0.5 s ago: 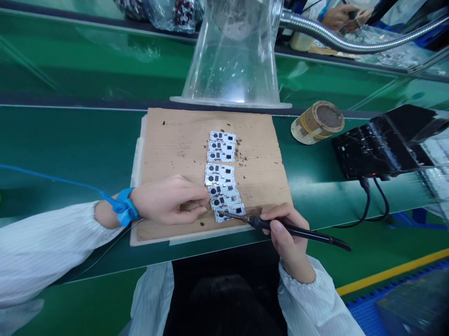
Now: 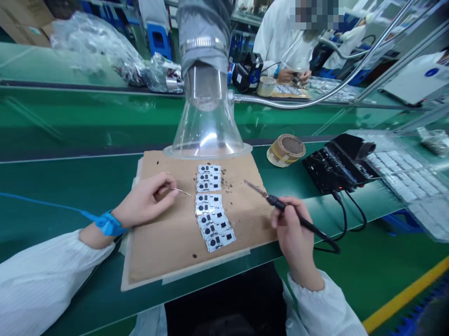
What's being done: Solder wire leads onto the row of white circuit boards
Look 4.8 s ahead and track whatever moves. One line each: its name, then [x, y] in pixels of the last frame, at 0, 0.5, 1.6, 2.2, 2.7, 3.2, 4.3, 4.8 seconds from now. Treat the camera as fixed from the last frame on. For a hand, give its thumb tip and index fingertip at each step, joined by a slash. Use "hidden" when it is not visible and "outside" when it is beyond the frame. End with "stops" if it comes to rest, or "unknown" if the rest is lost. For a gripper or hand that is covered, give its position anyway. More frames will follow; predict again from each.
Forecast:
black soldering iron: [279, 204] [316, 174] [265, 197] [265, 196] [263, 197] stops
thin solder wire: [182, 191] [181, 180] hidden hidden hidden hidden hidden hidden
left hand: [177, 192]/[173, 194] [177, 181]/[170, 183] [199, 161]/[201, 159] [198, 163]/[191, 170] [198, 164]/[193, 171] [198, 165]/[188, 175] [199, 165]/[192, 172] [199, 165]/[192, 173]
right hand: [289, 203]/[282, 201] [309, 172]/[309, 161] [263, 194]/[257, 195] [263, 194]/[258, 194] [260, 196]/[255, 195] [259, 197]/[254, 196] stops

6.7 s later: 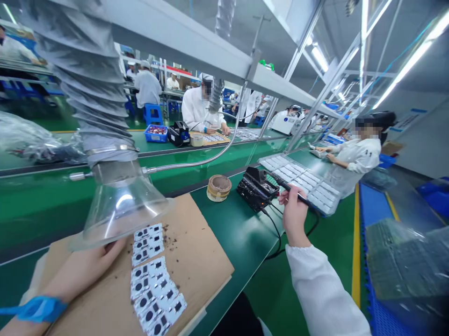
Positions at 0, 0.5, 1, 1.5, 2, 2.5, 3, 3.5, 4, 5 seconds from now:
black soldering iron: [289, 189] [276, 175] [264, 173] stops
white circuit board: [148, 243] [148, 243] [148, 243] [148, 243] [146, 238] [140, 234] stops
white circuit board: [148, 255] [148, 255] [148, 255] [148, 255] [148, 255] [148, 255] [148, 249] [144, 235] stops
white circuit board: [149, 271] [149, 271] [149, 271] [149, 271] [149, 271] [149, 271] [149, 271] [149, 271] [147, 244] [147, 238]
left hand: [128, 235]/[131, 240] [126, 221]/[133, 217] [138, 224]/[143, 217] [140, 226]/[141, 221] [130, 217]/[137, 220] [130, 220]/[137, 220] [139, 230]/[144, 221] [144, 233]/[145, 217] [141, 229]/[145, 221] [144, 237]/[143, 230]
right hand: [293, 186]/[286, 187] [274, 170]/[276, 174] unknown

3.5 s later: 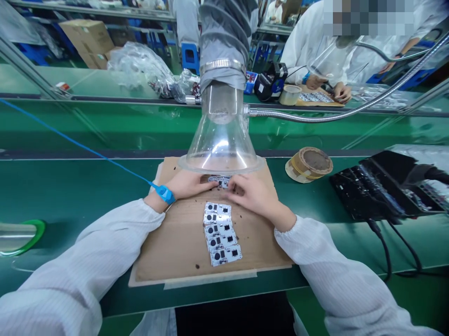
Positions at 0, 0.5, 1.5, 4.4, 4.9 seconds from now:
white circuit board: [218, 209] [219, 193] [219, 188] hidden hidden
left hand: [219, 182]/[222, 169] [218, 178]/[221, 172] [218, 186]/[216, 179] unknown
right hand: [221, 195]/[229, 191] [218, 202]/[225, 199] [216, 210]/[225, 207] outside outside

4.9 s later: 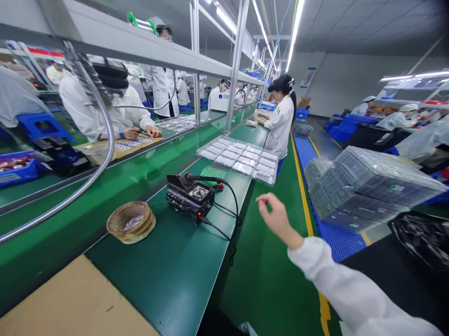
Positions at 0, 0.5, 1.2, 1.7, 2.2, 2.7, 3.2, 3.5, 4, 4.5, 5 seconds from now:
right hand: [260, 202]/[256, 203] outside outside outside outside outside outside outside outside outside outside

